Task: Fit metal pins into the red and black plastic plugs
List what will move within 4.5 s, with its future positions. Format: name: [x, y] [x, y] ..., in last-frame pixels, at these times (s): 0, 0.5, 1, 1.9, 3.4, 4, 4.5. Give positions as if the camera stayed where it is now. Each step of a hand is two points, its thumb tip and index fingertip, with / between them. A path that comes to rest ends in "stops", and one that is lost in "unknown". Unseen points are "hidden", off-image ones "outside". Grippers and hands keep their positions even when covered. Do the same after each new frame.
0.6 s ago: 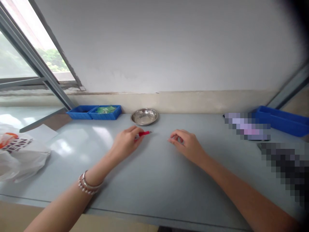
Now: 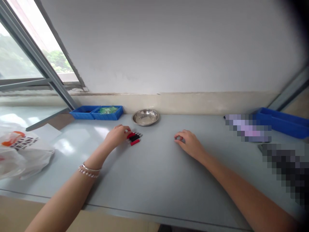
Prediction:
red plastic plug: [135, 142] [137, 141] [141, 148] [156, 149] [157, 151] [128, 129] hidden
small metal pin: hidden hidden [173, 137] [165, 148] [163, 150] hidden hidden
left hand: [129, 132]/[130, 133] [136, 143]/[134, 142] [143, 150]/[140, 149] [156, 152]/[158, 150] [157, 153]/[159, 151] [129, 130]/[129, 130] [139, 139]/[136, 139]
right hand: [177, 140]/[175, 139] [176, 138]/[174, 138] [173, 139]/[172, 138] [164, 150]/[164, 149] [163, 149]/[167, 155] [165, 149]/[165, 149] [165, 148]/[165, 149]

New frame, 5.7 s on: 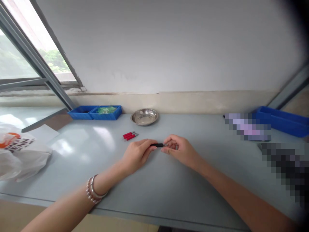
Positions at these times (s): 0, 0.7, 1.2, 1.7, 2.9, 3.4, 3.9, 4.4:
black plastic plug: [158, 145] [151, 137] [127, 131] stops
black plastic plug: [138, 141] [138, 141] [138, 141] [143, 150] [158, 145] [159, 147] [158, 148] [152, 139]
left hand: [156, 148]/[158, 145] [148, 139]/[150, 137] [126, 130]/[126, 131] [142, 148]/[137, 147] [156, 147]/[156, 145] [157, 149]/[157, 149] [157, 149]/[158, 149] [149, 139]/[150, 141]
right hand: [162, 147]/[165, 149] [171, 139]/[172, 139] [188, 137]/[184, 138] [180, 137]/[180, 137] [163, 145]/[167, 151] [164, 147]/[166, 152] [163, 148]/[163, 149] [170, 143]/[168, 145]

